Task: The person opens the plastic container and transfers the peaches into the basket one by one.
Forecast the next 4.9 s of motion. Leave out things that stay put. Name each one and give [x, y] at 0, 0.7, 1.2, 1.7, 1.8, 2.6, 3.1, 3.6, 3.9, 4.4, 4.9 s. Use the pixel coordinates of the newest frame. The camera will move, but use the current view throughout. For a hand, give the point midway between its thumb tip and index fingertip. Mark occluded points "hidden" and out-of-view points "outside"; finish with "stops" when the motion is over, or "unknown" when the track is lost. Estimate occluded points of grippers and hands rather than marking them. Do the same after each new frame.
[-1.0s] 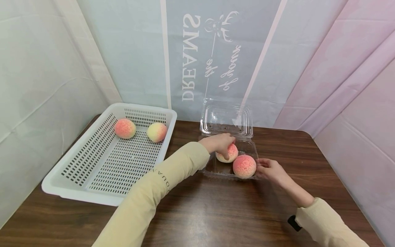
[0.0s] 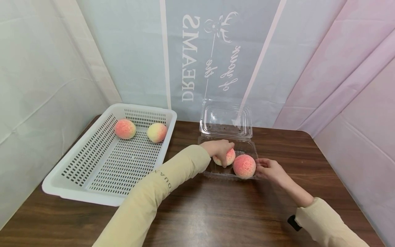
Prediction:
pink and yellow peach: [224, 156] [225, 151] [227, 147] [227, 143] [227, 142] [227, 137] [226, 134] [225, 132] [225, 132] [223, 130] [220, 129]
left hand: [233, 158] [233, 153] [234, 149] [235, 146] [235, 146] [234, 141] [234, 139] [233, 134] [232, 133] [231, 131] [229, 129]

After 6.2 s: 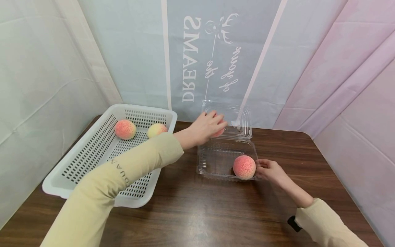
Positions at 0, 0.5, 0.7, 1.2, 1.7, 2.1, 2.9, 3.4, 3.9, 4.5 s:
pink and yellow peach: [215, 127] [213, 125] [212, 124] [208, 123] [203, 123] [199, 123] [191, 121] [185, 122] [180, 123] [175, 124]
left hand: [225, 127] [222, 123] [219, 123] [219, 121] [210, 122] [206, 122] [196, 119] [194, 120] [188, 122] [180, 121]

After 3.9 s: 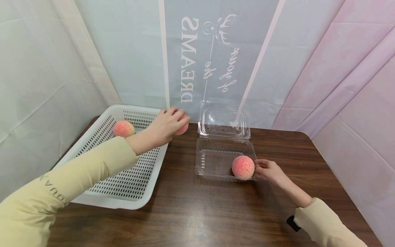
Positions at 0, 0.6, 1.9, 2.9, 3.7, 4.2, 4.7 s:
pink and yellow peach: [178, 124] [174, 125] [161, 124] [154, 125] [148, 127] [144, 130] [139, 135]
left hand: [187, 123] [178, 122] [168, 125] [156, 125] [150, 129] [147, 131] [142, 136]

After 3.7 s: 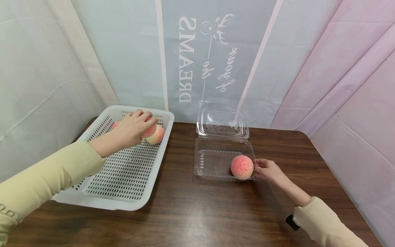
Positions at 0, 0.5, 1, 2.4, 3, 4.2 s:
pink and yellow peach: [146, 128] [142, 130] [137, 135] [128, 145] [123, 148] [117, 150]
left hand: [149, 129] [145, 132] [140, 137] [131, 148] [127, 151] [126, 152]

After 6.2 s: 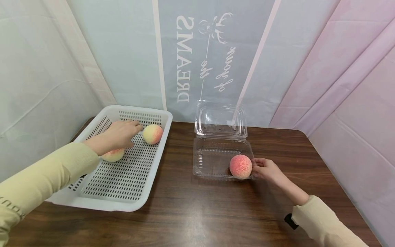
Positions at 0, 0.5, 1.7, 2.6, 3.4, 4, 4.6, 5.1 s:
left hand: [138, 138] [141, 135] [152, 133] [158, 131] [163, 131] [170, 131] [177, 132] [185, 133]

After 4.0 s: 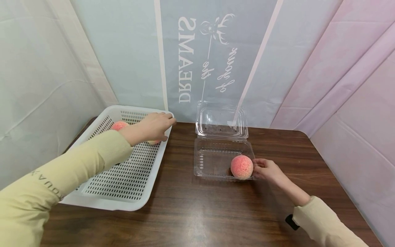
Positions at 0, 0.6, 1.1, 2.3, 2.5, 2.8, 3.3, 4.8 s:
left hand: [171, 132] [178, 133] [186, 134] [196, 134] [198, 134] [200, 135] [204, 135] [220, 139]

